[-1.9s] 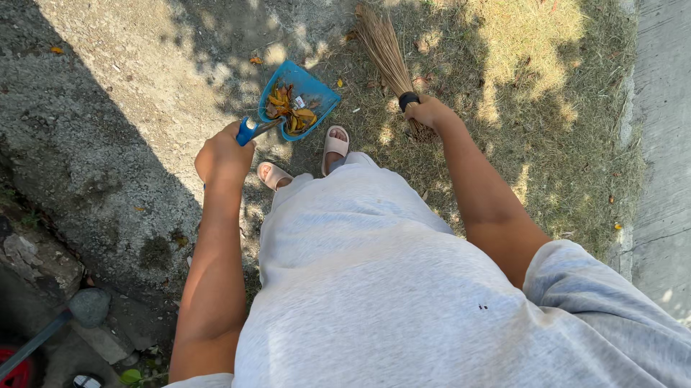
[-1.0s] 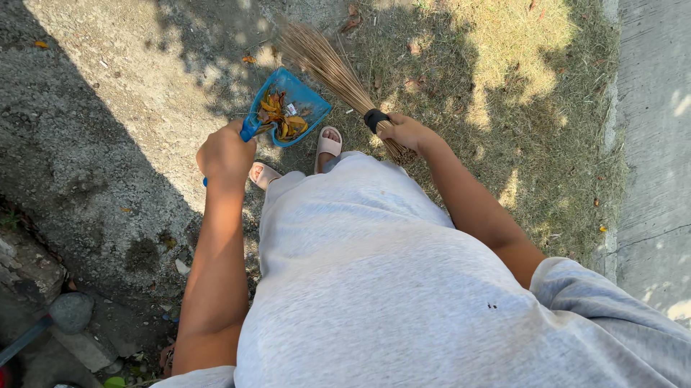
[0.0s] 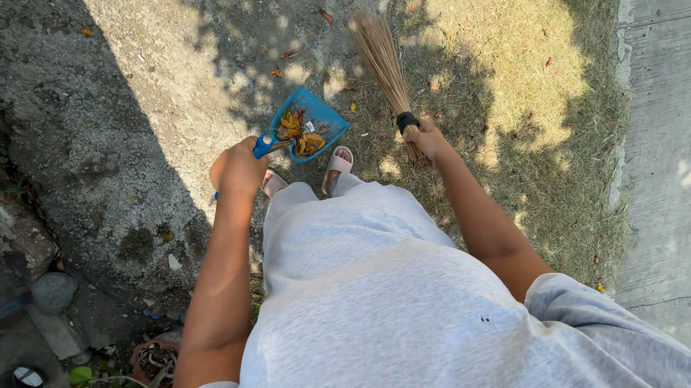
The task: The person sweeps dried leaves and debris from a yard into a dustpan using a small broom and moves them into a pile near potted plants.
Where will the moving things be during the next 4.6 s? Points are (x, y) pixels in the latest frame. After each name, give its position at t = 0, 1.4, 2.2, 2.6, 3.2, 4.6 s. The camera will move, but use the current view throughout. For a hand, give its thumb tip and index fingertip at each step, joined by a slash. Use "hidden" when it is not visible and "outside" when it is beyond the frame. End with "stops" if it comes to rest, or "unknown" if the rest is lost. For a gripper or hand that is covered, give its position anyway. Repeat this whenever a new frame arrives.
blue long-handled dustpan: (306, 125) (246, 125) (234, 153) (227, 159) (204, 175) (205, 205)
short stick broom: (391, 82) (316, 116) (352, 140) (330, 151) (281, 160) (332, 195)
heap of dried yellow leaves: (299, 131) (239, 131) (230, 166) (226, 172) (203, 184) (198, 211)
left hand: (265, 161)/(261, 148) (207, 126)/(209, 120) (203, 167)/(206, 155) (198, 163)/(204, 154) (173, 187)/(176, 174) (168, 227)/(174, 213)
right hand: (406, 138)/(417, 119) (378, 151)/(375, 121) (365, 174)/(377, 168) (368, 189)/(376, 168) (322, 199)/(333, 173) (340, 227)/(345, 226)

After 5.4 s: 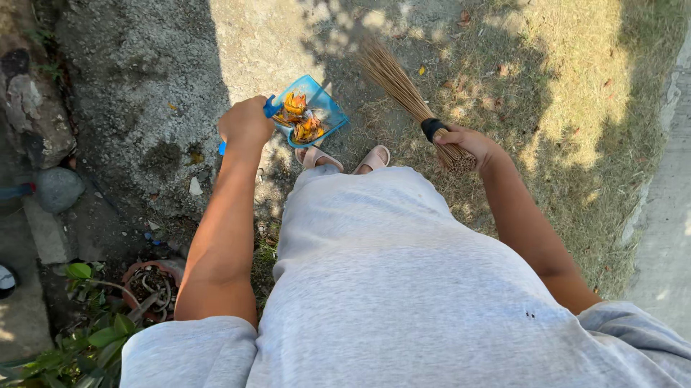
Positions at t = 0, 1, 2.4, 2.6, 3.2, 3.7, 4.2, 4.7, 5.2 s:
blue long-handled dustpan: (308, 112) (193, 148) outside outside outside outside outside outside outside
short stick broom: (409, 99) (213, 54) outside outside outside outside outside outside outside
heap of dried yellow leaves: (300, 117) (192, 157) outside outside outside outside outside outside outside
left hand: (266, 124)/(264, 111) (198, 192)/(188, 191) outside outside outside outside outside outside outside
right hand: (438, 139)/(436, 134) (259, 58)/(268, 66) outside outside outside outside outside outside outside

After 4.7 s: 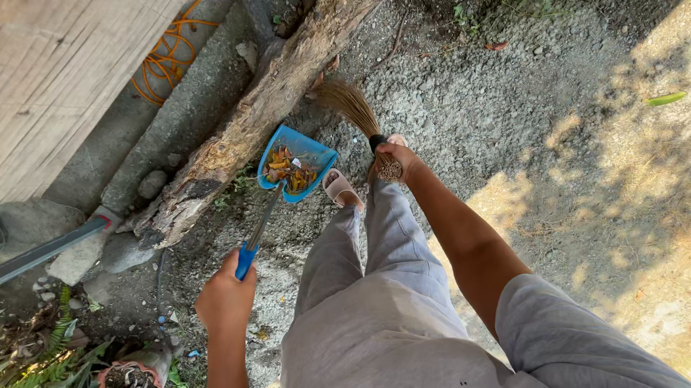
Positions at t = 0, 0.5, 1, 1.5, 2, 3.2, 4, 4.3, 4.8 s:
blue long-handled dustpan: (295, 164) (306, 141) (287, 142) (292, 142) (313, 148) (318, 144) (330, 126) (357, 99) (397, 40)
short stick broom: (363, 121) (349, 115) (333, 138) (362, 131) (403, 147) (358, 132) (368, 112) (412, 81) (444, 62)
heap of dried yellow leaves: (289, 170) (300, 147) (281, 147) (286, 147) (305, 153) (311, 148) (323, 131) (349, 104) (390, 45)
reddish-brown dried leaf: (359, 115) (359, 115) (359, 115) (366, 101) (374, 83) (371, 46) (371, 46) (371, 46) hidden
left hand: (252, 268)/(236, 252) (257, 240)/(244, 223) (250, 238)/(238, 221) (252, 237)/(241, 220) (263, 232)/(251, 212) (271, 231)/(258, 212) (282, 217)/(269, 199) (304, 187)/(289, 170) (332, 132)/(314, 114)
right hand: (378, 148)/(376, 153) (361, 138)/(360, 144) (360, 171)/(354, 179) (384, 168)/(371, 175) (424, 187)/(418, 190) (381, 168)/(373, 175) (391, 145)/(381, 151) (432, 106)/(422, 115) (478, 99)/(463, 111)

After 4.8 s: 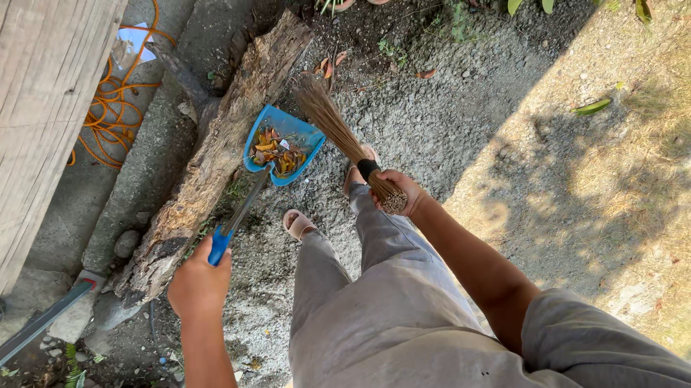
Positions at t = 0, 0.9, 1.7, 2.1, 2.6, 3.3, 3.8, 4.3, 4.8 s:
blue long-handled dustpan: (282, 145) (237, 186) (228, 215) (233, 193) (260, 159) (283, 126) (301, 102) (299, 100) (291, 111)
short stick broom: (344, 139) (289, 144) (299, 160) (308, 166) (323, 141) (378, 101) (375, 68) (355, 86) (371, 100)
heap of dried yellow leaves: (276, 152) (232, 193) (222, 220) (227, 198) (254, 164) (277, 133) (295, 108) (297, 106) (291, 116)
left hand: (227, 251)/(211, 234) (201, 276)/(189, 259) (189, 294)/(177, 276) (194, 279)/(180, 260) (225, 235)/(212, 216) (243, 143)/(232, 133) (250, 98)/(244, 96) (236, 21)/(229, 17) (219, 50)/(211, 43)
right hand: (380, 171)/(371, 180) (316, 160)/(311, 169) (324, 185)/(317, 190) (330, 201)/(322, 206) (350, 169)/(340, 174) (395, 152)/(406, 133) (402, 117)/(405, 100) (395, 110)/(393, 105) (429, 121)/(414, 102)

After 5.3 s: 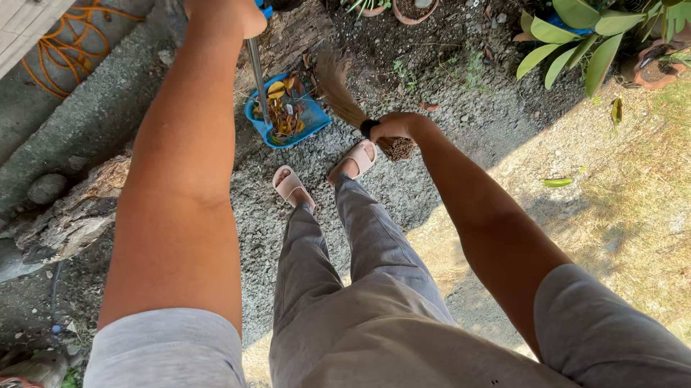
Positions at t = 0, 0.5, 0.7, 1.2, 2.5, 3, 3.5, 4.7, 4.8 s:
blue long-handled dustpan: (286, 111) (278, 105) (279, 107) (279, 111) (266, 119) (245, 141) (227, 160) (190, 206) (192, 206)
short stick broom: (350, 108) (380, 107) (357, 85) (376, 123) (374, 118) (359, 136) (352, 140) (302, 158) (316, 163)
heap of dried yellow leaves: (281, 111) (269, 110) (271, 112) (270, 115) (258, 123) (236, 145) (218, 163) (182, 210) (184, 210)
left hand: (251, 14)/(242, 12) (232, 17)/(227, 21) (238, 19)/(232, 19) (232, 33)/(226, 34) (213, 88)/(213, 75) (185, 182)/(178, 169) (194, 174)/(193, 158) (144, 291)/(132, 271) (145, 292)/(131, 271)
right hand: (376, 139)/(382, 138) (413, 146)/(412, 127) (375, 127)/(379, 114) (425, 169)/(416, 144) (401, 164)/(407, 150) (384, 175)/(390, 170) (374, 180)/(385, 178) (314, 182)/(306, 191) (319, 191)/(307, 195)

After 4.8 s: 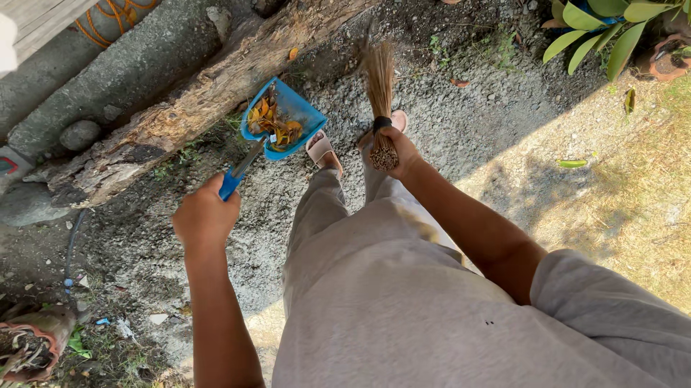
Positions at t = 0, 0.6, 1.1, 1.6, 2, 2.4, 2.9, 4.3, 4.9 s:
blue long-handled dustpan: (281, 120) (271, 130) (270, 127) (290, 114) (339, 81) (392, 55) (427, 39) outside outside
short stick broom: (381, 102) (318, 88) (308, 107) (416, 92) (403, 75) (441, 78) (454, 33) (459, 53) (470, 71)
heap of dried yellow leaves: (273, 123) (264, 132) (262, 131) (283, 116) (331, 80) (384, 54) (421, 38) outside outside
left hand: (234, 194)/(220, 176) (231, 202)/(219, 186) (228, 213)/(221, 205) (233, 204)/(222, 188) (266, 165)/(252, 144) (313, 129)/(300, 107) (361, 103)/(351, 82) outside outside
right hand: (381, 129)/(367, 134) (337, 108)/(328, 121) (333, 115)/(326, 126) (410, 116)/(399, 118) (413, 104)/(401, 108) (430, 115)/(417, 113) (450, 53)/(434, 57) (432, 77)/(422, 74) (437, 101)/(424, 98)

